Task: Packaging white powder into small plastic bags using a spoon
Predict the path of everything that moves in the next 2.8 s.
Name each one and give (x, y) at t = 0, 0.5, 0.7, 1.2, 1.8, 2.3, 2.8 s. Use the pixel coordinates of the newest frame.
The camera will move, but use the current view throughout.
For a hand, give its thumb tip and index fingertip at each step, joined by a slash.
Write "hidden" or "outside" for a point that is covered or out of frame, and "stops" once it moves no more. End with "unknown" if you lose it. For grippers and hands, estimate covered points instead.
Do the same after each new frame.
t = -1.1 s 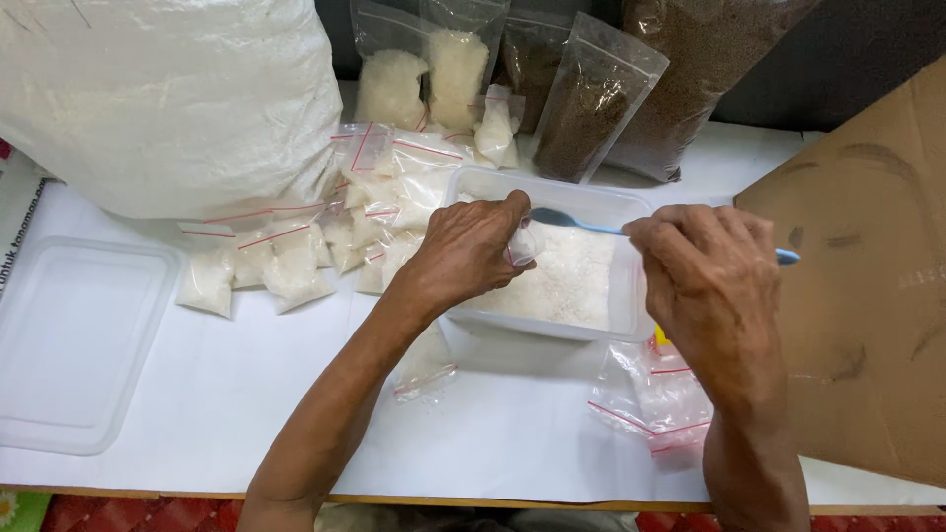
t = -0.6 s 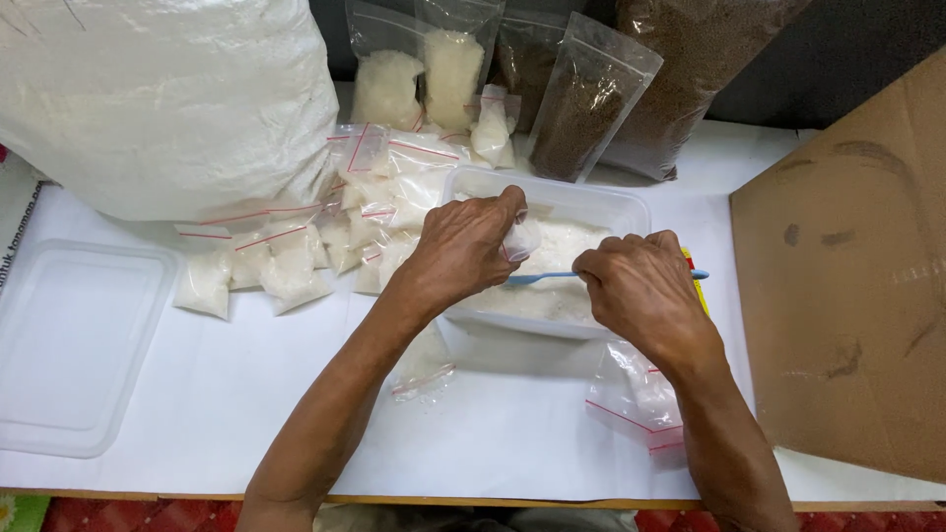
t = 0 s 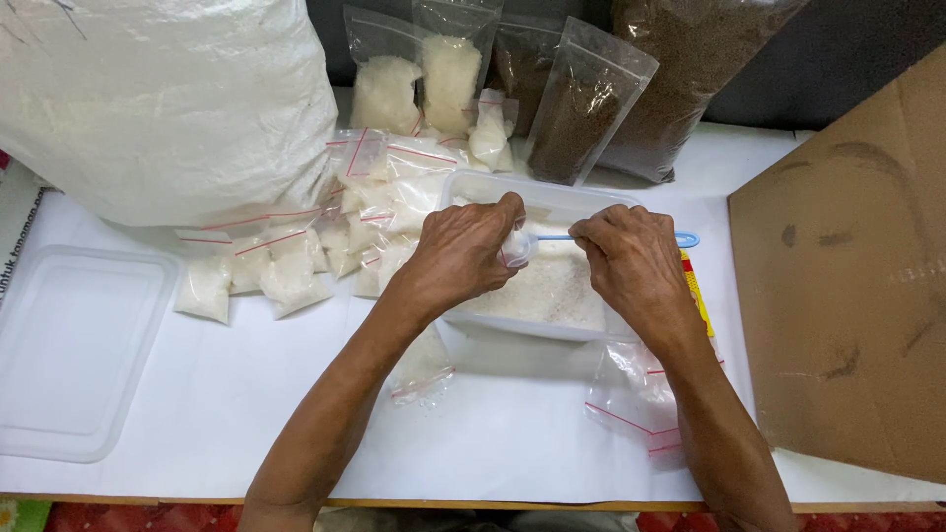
blue plastic spoon: (594, 238) (640, 223) (639, 238) (658, 240) (588, 249) (591, 241) (649, 230)
left hand: (509, 261)/(511, 226) (526, 274)/(505, 230) (526, 275)/(503, 231) (524, 267)/(504, 226) (512, 263)/(514, 226) (522, 273)/(516, 232) (527, 272)/(504, 226)
right hand: (583, 239)/(573, 238) (644, 222)/(629, 221) (641, 238)/(626, 236) (655, 238)/(634, 237) (582, 252)/(575, 251) (582, 244)/(572, 241) (649, 230)/(630, 225)

